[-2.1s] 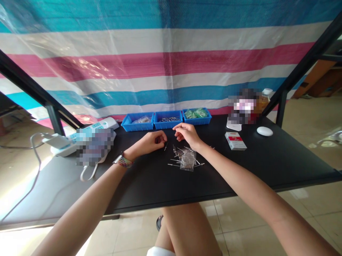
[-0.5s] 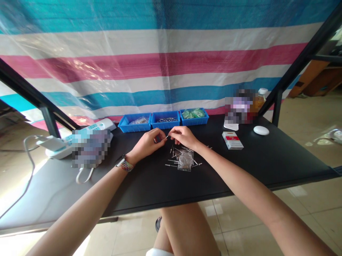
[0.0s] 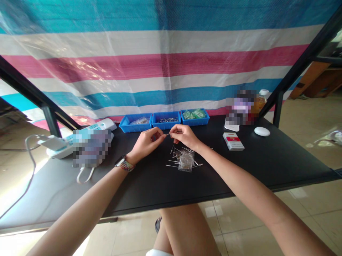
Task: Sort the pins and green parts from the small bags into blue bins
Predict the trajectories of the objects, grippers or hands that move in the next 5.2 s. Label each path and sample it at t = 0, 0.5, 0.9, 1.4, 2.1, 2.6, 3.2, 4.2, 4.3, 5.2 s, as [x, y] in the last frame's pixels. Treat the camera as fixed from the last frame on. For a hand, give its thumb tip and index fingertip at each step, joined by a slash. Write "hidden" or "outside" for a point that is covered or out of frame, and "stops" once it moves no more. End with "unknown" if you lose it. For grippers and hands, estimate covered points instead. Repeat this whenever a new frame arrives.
metal pin: [174, 153] [174, 153] [174, 153] [173, 149] [169, 140] [167, 133] [168, 133] hidden hidden hidden
metal pin: hidden hidden hidden hidden hidden hidden hidden [174, 151] [173, 150] [167, 134]
left hand: [166, 136]/[163, 138] [166, 134]/[162, 138] [167, 137]/[163, 139] [168, 149]/[175, 148] [166, 144]/[165, 144] [166, 134]/[163, 142] [167, 136]/[163, 138] [170, 150]/[171, 150] [169, 150]/[170, 151] [165, 131]/[163, 139]
right hand: [170, 135]/[171, 134] [172, 133]/[173, 132] [172, 133]/[174, 132] [177, 125]/[174, 123] [171, 133]/[170, 135] [168, 136]/[172, 134] [171, 133]/[174, 132] [180, 123]/[180, 126] [179, 125]/[178, 127] [170, 135]/[173, 134]

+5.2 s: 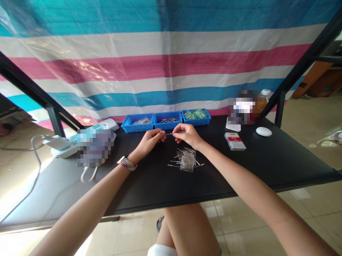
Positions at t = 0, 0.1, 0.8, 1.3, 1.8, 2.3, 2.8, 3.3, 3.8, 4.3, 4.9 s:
metal pin: hidden hidden hidden [181, 150] [172, 133] [171, 133] [170, 132] [171, 132] hidden hidden hidden
metal pin: hidden hidden hidden hidden hidden [176, 147] [176, 147] [176, 147] [174, 147] [172, 138] [169, 133]
left hand: [167, 131]/[165, 139] [167, 133]/[164, 140] [168, 138]/[166, 139] [179, 150]/[180, 150] [169, 137]/[168, 137] [170, 135]/[167, 135] [168, 132]/[165, 137] [169, 134]/[166, 135] [171, 149]/[175, 147] [170, 141]/[170, 140] [169, 134]/[167, 129]
right hand: [172, 135]/[175, 134] [172, 136]/[175, 134] [175, 132]/[178, 131] [179, 122]/[178, 117] [174, 130]/[176, 134] [174, 131]/[175, 131] [173, 134]/[175, 133] [174, 133]/[176, 131] [178, 126]/[176, 125] [173, 134]/[172, 134] [169, 134]/[171, 135]

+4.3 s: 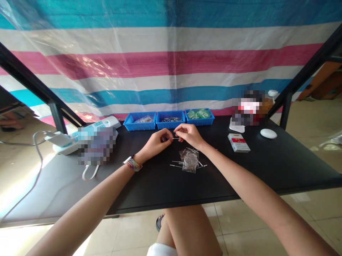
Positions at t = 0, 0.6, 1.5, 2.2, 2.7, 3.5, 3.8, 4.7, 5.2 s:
metal pin: hidden hidden hidden hidden hidden [182, 151] [176, 136] [171, 132] [173, 132]
left hand: [173, 140]/[172, 140] [172, 134]/[170, 128] [168, 130]/[167, 138] [172, 133]/[168, 134] [179, 151]/[183, 147] [180, 152]/[181, 153] [173, 142]/[176, 140] [169, 130]/[166, 140] [172, 133]/[167, 134]
right hand: [176, 133]/[175, 133] [172, 133]/[174, 135] [172, 134]/[176, 132] [175, 133]/[177, 132] [179, 126]/[178, 124] [177, 130]/[175, 130] [175, 130]/[175, 133] [173, 135]/[175, 134] [175, 132]/[178, 131]

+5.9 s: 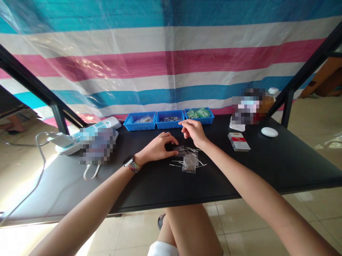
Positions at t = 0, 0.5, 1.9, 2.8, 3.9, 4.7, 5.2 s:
small clear bag: [180, 151] [175, 148] [159, 119] [143, 120] hidden hidden hidden
metal pin: hidden [177, 147] [177, 147] [174, 128] [172, 130] [172, 133] [173, 126]
left hand: [179, 153]/[178, 146] [170, 148]/[172, 144] [158, 121]/[155, 124] [164, 126]/[168, 131] [171, 132]/[168, 135] [169, 130]/[166, 138] [169, 132]/[166, 135]
right hand: [181, 123]/[179, 125] [177, 130]/[175, 132] [176, 142]/[175, 140] [178, 128]/[180, 128] [175, 130]/[176, 129] [174, 134]/[177, 133] [176, 127]/[179, 126]

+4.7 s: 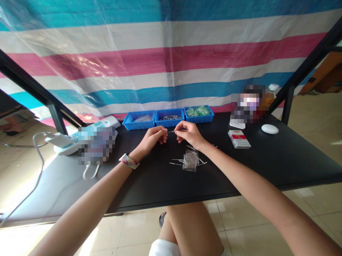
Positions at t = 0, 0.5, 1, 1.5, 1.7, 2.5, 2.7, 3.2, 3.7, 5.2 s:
stack of small clear bags: [190, 161] [190, 161] [190, 161] [190, 161] [190, 161] [190, 161] [190, 161] [190, 161] [190, 161] [181, 151]
metal pin: [171, 132] [173, 125] hidden hidden hidden hidden hidden hidden hidden hidden
metal pin: hidden hidden [192, 148] [192, 147] [191, 145] [174, 133] [173, 134] [173, 133] [173, 134] hidden
left hand: [169, 129]/[166, 136] [169, 130]/[166, 133] [171, 139]/[170, 139] [171, 140]/[171, 140] [172, 139]/[171, 140] [172, 135]/[170, 136] [170, 133]/[170, 138] [170, 134]/[168, 136] [172, 137]/[167, 135] [183, 157]/[190, 144]
right hand: [174, 132]/[177, 131] [176, 126]/[179, 124] [186, 136]/[186, 137] [198, 154]/[198, 148] [196, 149]/[196, 147] [176, 134]/[178, 133] [176, 136]/[178, 135] [177, 135]/[179, 132] [176, 136]/[179, 133] [187, 147]/[182, 135]

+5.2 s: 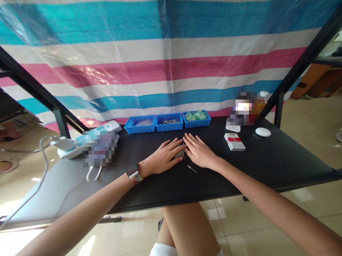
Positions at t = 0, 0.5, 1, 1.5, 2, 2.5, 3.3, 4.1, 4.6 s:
stack of small clear bags: [180, 153] [176, 150] [176, 147] stops
small clear bag: hidden hidden [176, 142] [173, 129] [174, 132] [162, 125] [146, 124] stops
metal pin: [192, 169] [189, 178] [169, 161] stops
metal pin: hidden hidden hidden hidden hidden hidden [184, 142] [174, 139] [174, 139]
left hand: [182, 159]/[188, 147] [178, 156]/[179, 147] [177, 143]/[174, 143] [178, 135]/[176, 131] [169, 128]/[171, 142] [161, 126]/[160, 124] [148, 126]/[146, 123] [173, 136]/[171, 145] [172, 136]/[169, 142]
right hand: [186, 150]/[181, 138] [190, 176]/[191, 170] [185, 156]/[185, 157] [177, 132]/[178, 131] [177, 134]/[178, 134] [188, 136]/[181, 137] [187, 141]/[186, 142] [176, 140]/[178, 139] [176, 140]/[178, 139]

